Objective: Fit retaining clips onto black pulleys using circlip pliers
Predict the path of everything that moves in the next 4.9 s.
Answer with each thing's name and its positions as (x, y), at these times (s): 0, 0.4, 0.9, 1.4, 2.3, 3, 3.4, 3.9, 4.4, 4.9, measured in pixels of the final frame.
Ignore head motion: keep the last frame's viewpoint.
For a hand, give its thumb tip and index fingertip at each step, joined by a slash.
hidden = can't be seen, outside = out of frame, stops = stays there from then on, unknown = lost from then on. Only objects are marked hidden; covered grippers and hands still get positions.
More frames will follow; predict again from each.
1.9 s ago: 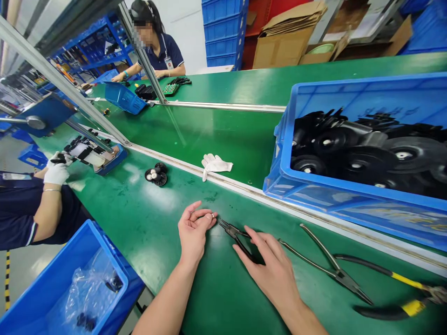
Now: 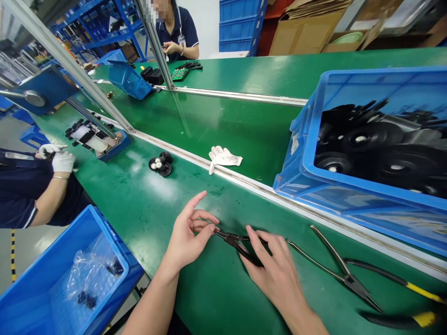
black-handled circlip pliers: (240, 244) (254, 237) (250, 233) (247, 231) (244, 229) (245, 229) (246, 231) (240, 240) stops
small metal retaining clip: (214, 229) (232, 216) (228, 212) (225, 212) (223, 210) (224, 211) (224, 211) (216, 222) stops
black pulley with metal shaft: (155, 165) (155, 165) (155, 165) (156, 169) (159, 178) (156, 181) (145, 181) (207, 216) (216, 222) (212, 219)
bunch of black pulleys with shafts: (164, 164) (164, 164) (164, 164) (165, 160) (171, 180) (178, 178) stops
left hand: (218, 226)/(204, 193) (212, 219)/(203, 193) (159, 175)/(146, 162) (165, 157)/(160, 148) (166, 178)/(158, 166) (160, 182)/(140, 178) (158, 185)/(150, 176) (209, 220)/(192, 197) (218, 230)/(204, 199) (211, 223)/(197, 197)
right hand: (247, 247)/(247, 227) (251, 244)/(257, 222) (250, 243)/(255, 221) (249, 244)/(254, 219) (247, 242)/(253, 220) (249, 242)/(254, 221) (249, 242)/(253, 220) (248, 246)/(249, 226) (249, 245)/(245, 224) (249, 245)/(249, 226)

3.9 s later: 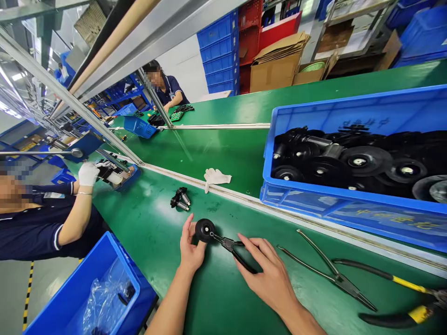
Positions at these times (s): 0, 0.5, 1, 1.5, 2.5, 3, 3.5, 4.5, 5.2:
black-handled circlip pliers: (233, 248) (234, 245) (233, 247) (232, 247) (231, 251) (225, 253) (224, 254) (226, 254) (251, 245)
left hand: (207, 233)/(192, 215) (216, 243)/(200, 215) (209, 236)/(194, 214) (207, 237)/(196, 216) (205, 237)/(203, 225) (205, 235)/(196, 220) (208, 237)/(198, 222) (207, 236)/(200, 222) (212, 237)/(204, 221)
right hand: (242, 255)/(237, 234) (245, 255)/(237, 234) (243, 254)/(238, 234) (243, 254)/(237, 235) (250, 260)/(234, 240) (236, 264)/(229, 242) (228, 265)/(229, 244) (234, 265)/(230, 243) (245, 262)/(241, 239)

